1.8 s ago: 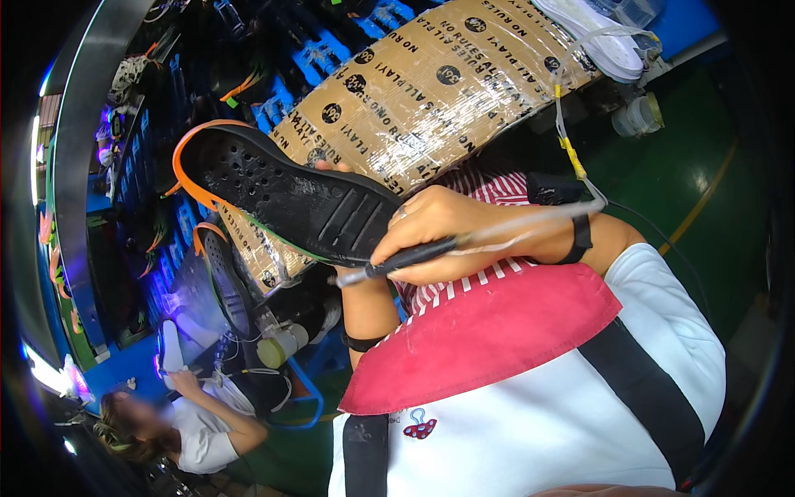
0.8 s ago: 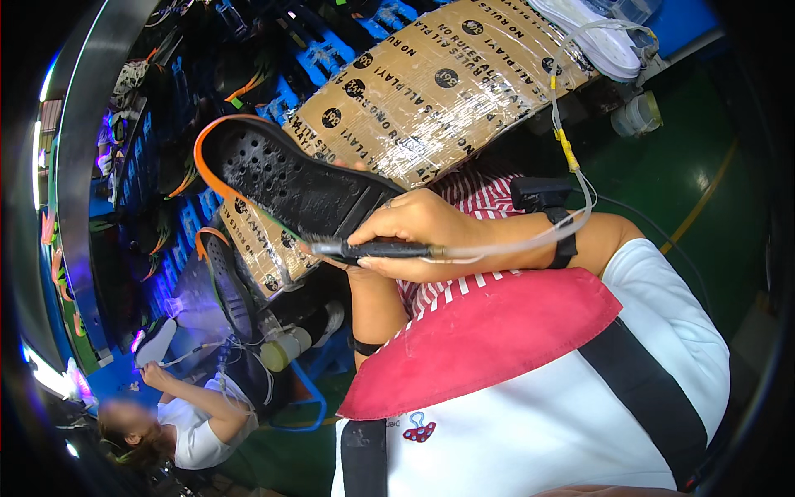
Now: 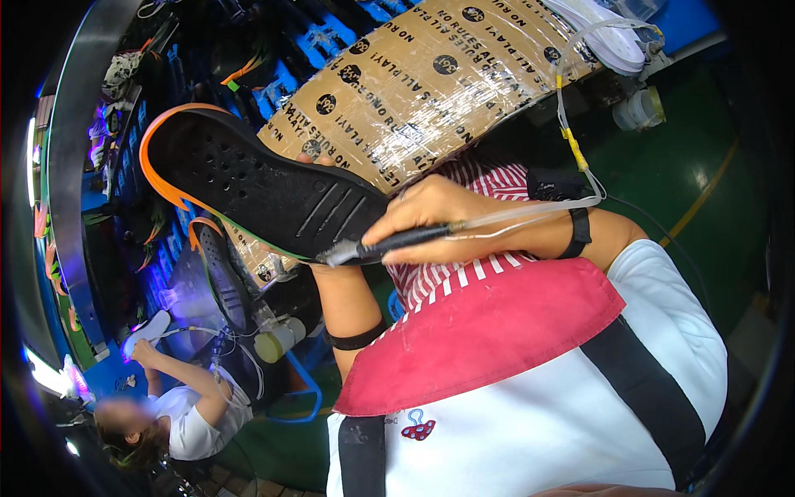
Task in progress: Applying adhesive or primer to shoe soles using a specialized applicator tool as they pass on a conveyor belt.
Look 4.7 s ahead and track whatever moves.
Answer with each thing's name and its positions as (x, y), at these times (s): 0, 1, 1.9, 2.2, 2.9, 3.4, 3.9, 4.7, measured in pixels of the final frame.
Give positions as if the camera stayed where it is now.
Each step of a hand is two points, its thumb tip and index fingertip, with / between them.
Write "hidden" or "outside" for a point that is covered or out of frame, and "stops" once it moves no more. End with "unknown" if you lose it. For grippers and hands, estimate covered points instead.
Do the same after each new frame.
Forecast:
glue brush with black handle and feed tube: (391, 242) (416, 248) (420, 253) (424, 245) (435, 238) (442, 236) (444, 216) (417, 138)
black sole with orange and green trim: (267, 189) (295, 159) (403, 192) (394, 193) (369, 202) (358, 196) (351, 191) (379, 168)
left hand: (277, 210)/(299, 159) (253, 197)/(280, 151) (380, 153)/(394, 161) (373, 155)/(388, 163) (342, 170)/(358, 174) (320, 171)/(341, 172) (308, 178)/(335, 168) (321, 169)/(361, 152)
right hand: (394, 262)/(372, 244) (417, 271)/(395, 257) (431, 267)/(408, 260) (430, 257)/(410, 253) (443, 244)/(427, 240) (444, 249)/(428, 237) (446, 232)/(428, 216) (414, 150)/(408, 127)

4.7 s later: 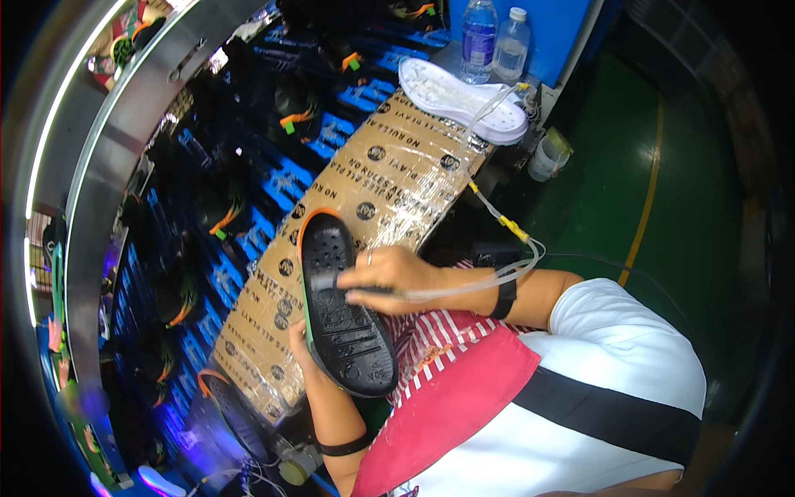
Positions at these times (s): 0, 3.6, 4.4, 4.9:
glue brush with black handle and feed tube: (354, 286) (431, 160) (414, 165) (446, 166)
right hand: (355, 295)/(345, 280) (455, 152)/(442, 151) (431, 154)/(424, 154) (455, 160)/(445, 160)

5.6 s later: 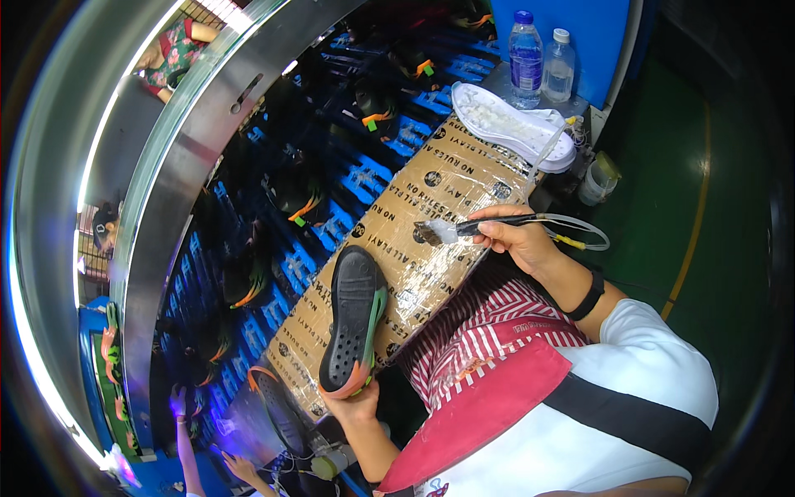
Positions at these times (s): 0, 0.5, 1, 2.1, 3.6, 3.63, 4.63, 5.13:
glue brush with black handle and feed tube: (478, 226) (474, 238) (441, 300) (401, 352) (418, 361) (417, 362) (421, 361) (428, 372)
black sole with orange and green trim: (353, 321) (387, 298) (389, 302) (370, 308) (321, 334) (320, 334) (373, 293) (420, 303)
left hand: (318, 376)/(338, 355) (368, 337)/(406, 303) (377, 331)/(405, 302) (374, 351)/(398, 320) (330, 367)/(346, 320) (329, 368)/(346, 319) (341, 340)/(360, 314) (380, 325)/(400, 318)
right hand: (482, 225)/(470, 219) (478, 239)/(466, 231) (434, 312)/(423, 300) (406, 358)/(393, 350) (421, 385)/(404, 377) (420, 383)/(404, 375) (429, 377)/(411, 370) (437, 377)/(418, 376)

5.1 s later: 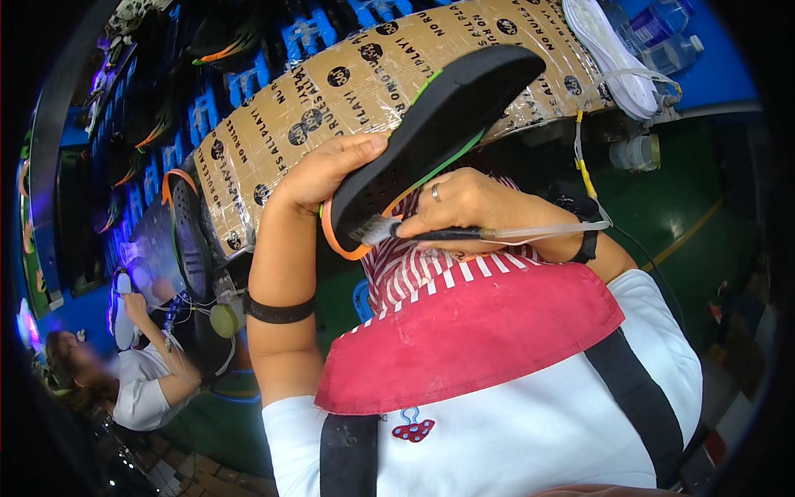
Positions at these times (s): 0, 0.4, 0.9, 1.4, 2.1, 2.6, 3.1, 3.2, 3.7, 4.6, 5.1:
glue brush with black handle and feed tube: (425, 232) (435, 236) (464, 167) (462, 138) (412, 85) (401, 105) (381, 163) (382, 179) (396, 185) (412, 229) (419, 222)
black sole with orange and green trim: (422, 143) (416, 151) (279, 95) (337, 174) hidden hidden (376, 137) (359, 135) (327, 126) (285, 121) (288, 103)
left hand: (377, 142)/(400, 147) (376, 144)/(398, 150) (268, 139)/(292, 105) (289, 197)/(347, 159) unknown
right hand: (433, 244)/(411, 232) (435, 251)/(416, 238) (461, 190)/(446, 168) (460, 149)/(447, 130) (397, 89)/(400, 69) (390, 108)/(395, 86) (379, 171)/(377, 152) (377, 185)/(374, 165) (383, 202)/(374, 181) (412, 245)/(395, 222) (420, 252)/(400, 230)

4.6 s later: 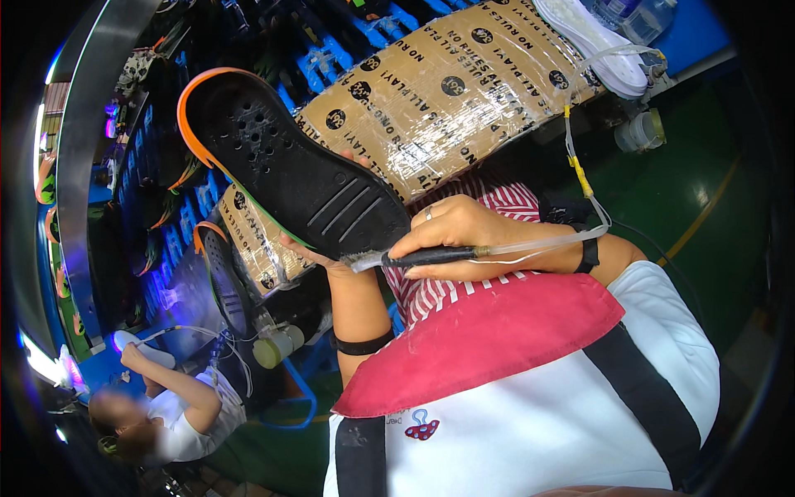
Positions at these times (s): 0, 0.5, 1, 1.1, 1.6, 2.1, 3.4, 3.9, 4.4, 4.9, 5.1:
glue brush with black handle and feed tube: (416, 257) (421, 250) (435, 269) (434, 267) (434, 265) (449, 269) (462, 133) (474, 132) (526, 106) (537, 105) (513, 107)
black sole with orange and green trim: (292, 174) (290, 159) (373, 159) (380, 163) (405, 198) (387, 208) (394, 198) (341, 168) outside hidden hidden
left hand: (276, 241)/(313, 157) (259, 245)/(313, 153) (293, 195)/(332, 159) (300, 188)/(343, 157) (358, 164)/(380, 168) (344, 171)/(361, 182) (339, 203)/(377, 182) (294, 225)/(334, 173) (217, 7)/outside unknown
right hand: (418, 271)/(400, 253) (426, 277)/(406, 259) (439, 285)/(417, 274) (440, 282)/(417, 269) (441, 280)/(420, 270) (462, 276)/(431, 276) (447, 148)/(444, 136) (461, 150)/(454, 126) (515, 113)/(508, 97) (538, 113)/(532, 98) (518, 115)/(511, 100)

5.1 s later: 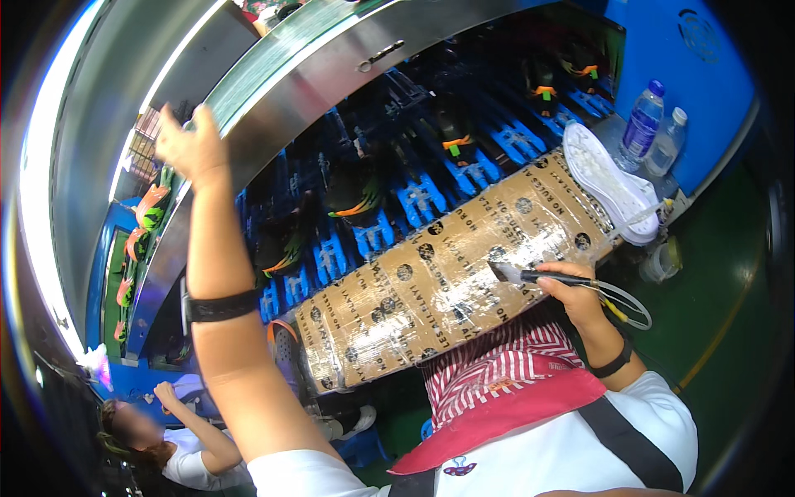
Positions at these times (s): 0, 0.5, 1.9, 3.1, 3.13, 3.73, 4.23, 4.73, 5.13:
glue brush with black handle and feed tube: (537, 276) (520, 268) (549, 301) (466, 368) (470, 360) (464, 380) (471, 359) (458, 387) (463, 393)
black sole with orange and green trim: (154, 203) (157, 197) (432, 302) (430, 316) (430, 317) (415, 304) (405, 313) (381, 317) (368, 318)
left hand: (201, 111)/(163, 114) (153, 205)/(136, 217) (413, 321)/(452, 303) (426, 352)/(459, 332) (422, 351)/(455, 329) (414, 340)/(446, 320) (392, 346)/(429, 317) (377, 345)/(409, 311) (368, 355)/(402, 315)
right hand: (539, 283)/(536, 270) (520, 275)/(516, 264) (547, 310)/(542, 294) (469, 373)/(462, 363) (471, 365)/(465, 354) (462, 387)/(454, 379) (468, 363)/(463, 351) (455, 395)/(446, 384) (460, 404)/(448, 393)

